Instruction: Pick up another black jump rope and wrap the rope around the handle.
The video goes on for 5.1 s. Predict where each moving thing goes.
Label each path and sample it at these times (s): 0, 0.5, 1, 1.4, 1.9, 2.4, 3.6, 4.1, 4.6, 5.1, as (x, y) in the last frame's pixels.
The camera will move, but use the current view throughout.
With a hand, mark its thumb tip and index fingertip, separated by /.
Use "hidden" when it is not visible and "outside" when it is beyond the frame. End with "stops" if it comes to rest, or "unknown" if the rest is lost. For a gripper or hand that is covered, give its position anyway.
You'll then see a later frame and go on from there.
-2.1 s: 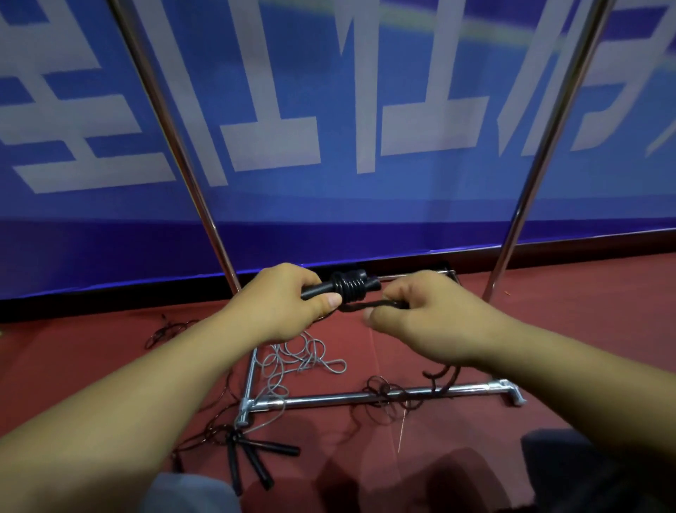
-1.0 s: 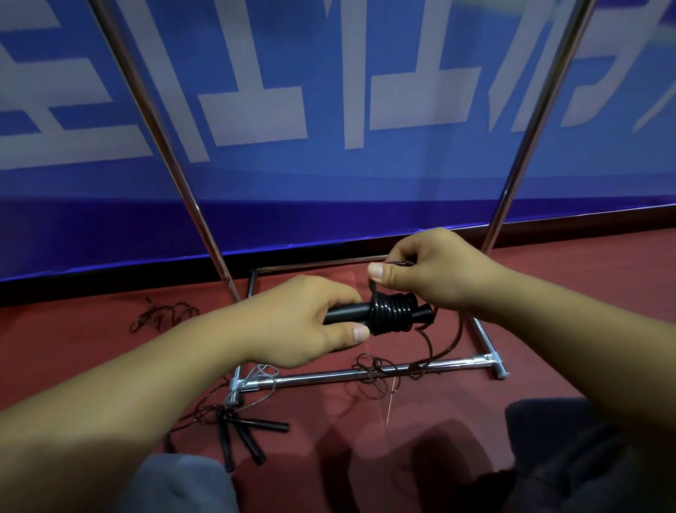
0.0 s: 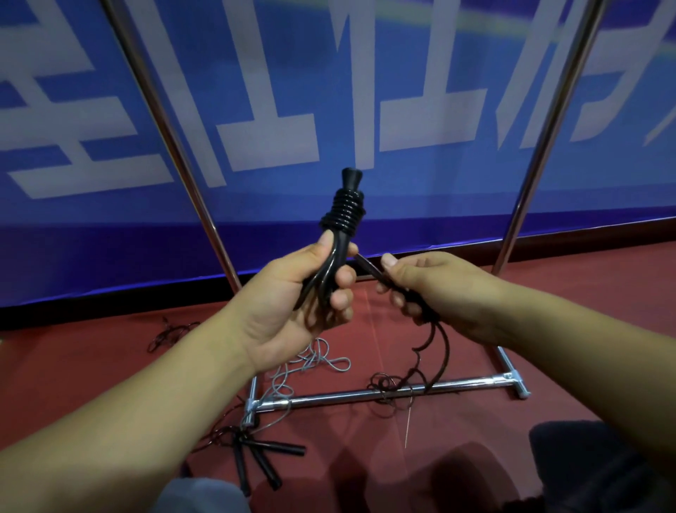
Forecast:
black jump rope: (340, 224) (340, 232) (323, 229) (331, 226) (337, 240) (355, 276) (419, 347) (439, 329) (374, 260) (333, 263)
left hand: (336, 235)/(360, 249) (337, 243)/(349, 264) (319, 243)/(323, 265) (322, 228)/(319, 264) (328, 245)/(310, 280) (346, 289)/(319, 317) (400, 366)/(366, 370) (411, 361)/(393, 366) (370, 289)/(364, 305) (330, 287)/(315, 307)
right hand: (376, 256)/(376, 291) (379, 267)/(398, 289) (382, 265)/(391, 303) (384, 277)/(388, 312) (371, 298)/(389, 305) (384, 294)/(398, 307) (392, 300)/(402, 300) (401, 309)/(414, 305) (393, 295)/(393, 317) (374, 309)/(383, 329)

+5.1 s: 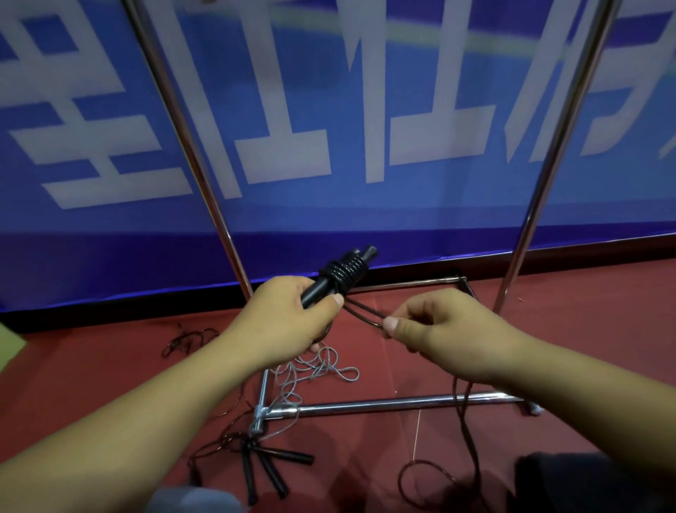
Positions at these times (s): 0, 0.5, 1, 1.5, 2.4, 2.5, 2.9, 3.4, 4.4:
black jump rope: (342, 274) (344, 263) (348, 271) (382, 313) (433, 375) (441, 376) (456, 325) (374, 257) (372, 292)
left hand: (339, 296)/(324, 316) (343, 284)/(330, 306) (347, 289)/(326, 304) (371, 331)/(357, 333) (414, 397)/(384, 398) (416, 399)/(388, 402) (431, 368)/(425, 374) (371, 282)/(377, 294) (360, 316)/(349, 331)
right hand: (381, 319)/(389, 338) (395, 338)/(397, 344) (397, 346)/(393, 364) (395, 329)/(398, 342) (396, 322)/(421, 322) (400, 326)/(422, 322) (426, 336)/(428, 337) (395, 288)/(401, 339) (410, 318)/(413, 346)

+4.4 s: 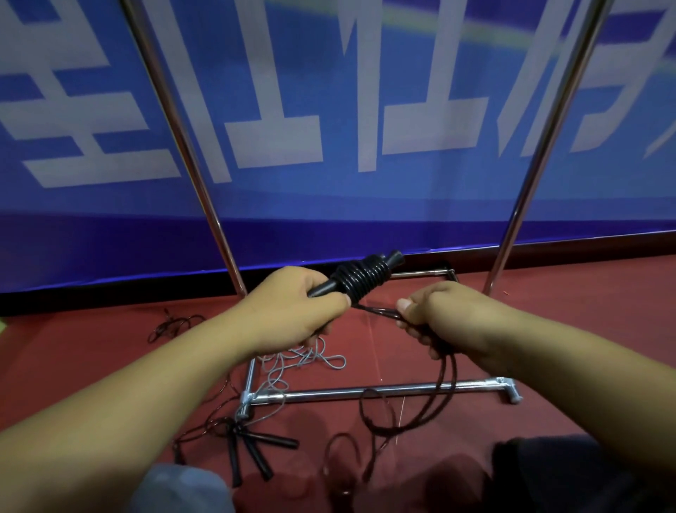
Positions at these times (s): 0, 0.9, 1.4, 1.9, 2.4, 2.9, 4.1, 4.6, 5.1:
black jump rope: (359, 277) (346, 272) (342, 249) (358, 250) (348, 252) (343, 258) (405, 359) (416, 374) (438, 331)
left hand: (346, 300)/(335, 315) (339, 290)/(320, 302) (335, 268)/(316, 285) (348, 268)/(326, 280) (338, 270)/(322, 278) (330, 273)/(315, 278) (380, 367)/(363, 367) (390, 381)/(370, 382) (400, 353)/(393, 360)
right hand: (395, 303)/(397, 330) (360, 312)/(378, 341) (365, 306)/(392, 316) (394, 300)/(381, 312) (376, 305)/(370, 334) (389, 326)/(380, 342) (390, 301)/(408, 311) (387, 318)/(404, 311) (396, 310)/(406, 317)

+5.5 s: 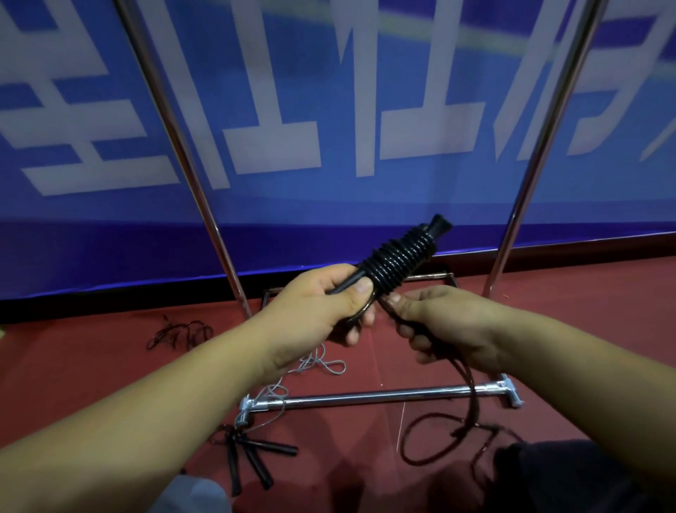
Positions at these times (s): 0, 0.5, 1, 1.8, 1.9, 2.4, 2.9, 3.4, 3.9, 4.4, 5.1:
black jump rope: (393, 262) (371, 261) (367, 242) (367, 240) (361, 246) (350, 298) (388, 335) (413, 348) (429, 349) (420, 268) (393, 257)
left hand: (371, 285)/(378, 297) (351, 273)/(347, 294) (347, 258)/(341, 278) (343, 251)/(336, 270) (339, 255)/(329, 270) (336, 301)/(320, 306) (363, 333)/(352, 339) (383, 346)/(371, 352) (394, 346)/(380, 361) (384, 286)/(387, 302) (361, 274)/(369, 287)
right hand: (380, 295)/(391, 319) (373, 291)/(369, 324) (376, 295)/(381, 288) (386, 281)/(374, 306) (379, 287)/(369, 315) (377, 257)/(386, 301) (381, 273)/(399, 294) (396, 286)/(420, 288) (388, 289)/(409, 287) (408, 283)/(414, 276) (390, 298)/(386, 302)

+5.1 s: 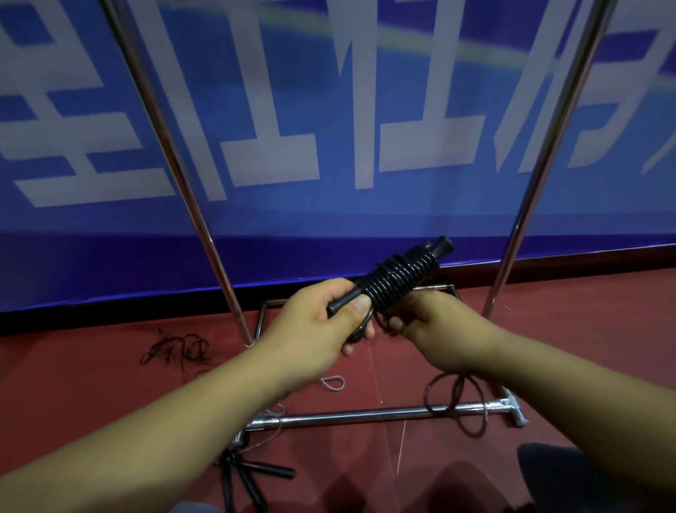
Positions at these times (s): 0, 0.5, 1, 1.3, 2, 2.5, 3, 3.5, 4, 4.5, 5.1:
black jump rope: (394, 279) (356, 260) (351, 267) (365, 281) (350, 305) (383, 350) (420, 362) (432, 365) (430, 313) (358, 257) (335, 272)
left hand: (360, 298)/(368, 312) (332, 277)/(341, 293) (327, 279)/(335, 297) (338, 289)/(329, 300) (329, 305)/(317, 313) (361, 345)/(346, 351) (388, 352)/(384, 362) (388, 352)/(386, 363) (380, 316)/(385, 329) (324, 264)/(336, 286) (308, 266)/(309, 292)
right hand: (391, 320)/(386, 326) (395, 313)/(383, 314) (382, 330)/(376, 334) (366, 318)/(356, 343) (362, 355)/(384, 376) (396, 302)/(402, 331) (406, 281)/(424, 311) (399, 295)/(412, 306) (412, 299)/(416, 305) (365, 328)/(385, 344) (342, 367)/(371, 376)

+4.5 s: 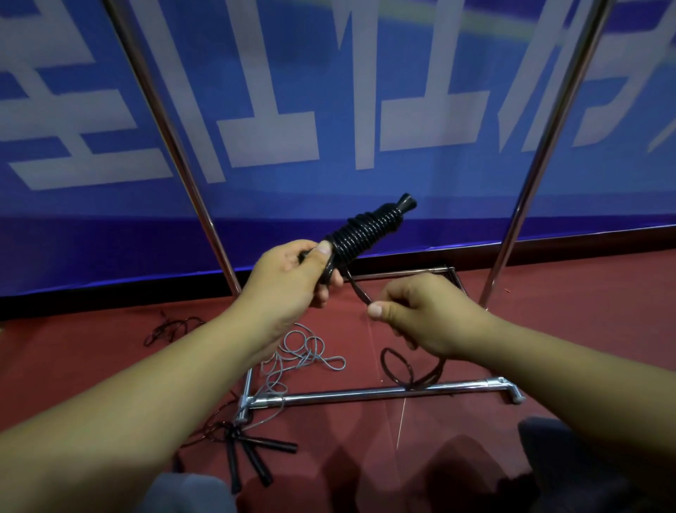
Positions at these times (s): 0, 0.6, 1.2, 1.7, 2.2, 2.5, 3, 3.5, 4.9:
black jump rope: (359, 234) (337, 249) (337, 285) (395, 330) (440, 334) (448, 323) (395, 247) (355, 235) (397, 326)
left hand: (325, 241)/(338, 263) (309, 244)/(310, 269) (315, 278)/(307, 286) (364, 316)/(358, 328) (390, 317)/(388, 333) (393, 302)/(397, 319) (337, 252)/(354, 273) (311, 239)/(331, 258) (367, 305)/(360, 317)
right hand: (366, 304)/(386, 320) (344, 342)/(372, 350) (391, 282)/(393, 298) (415, 238)/(418, 254) (409, 252)/(419, 268) (420, 255)/(431, 270) (389, 275)/(405, 302) (358, 314)/(375, 329) (412, 282)/(417, 295)

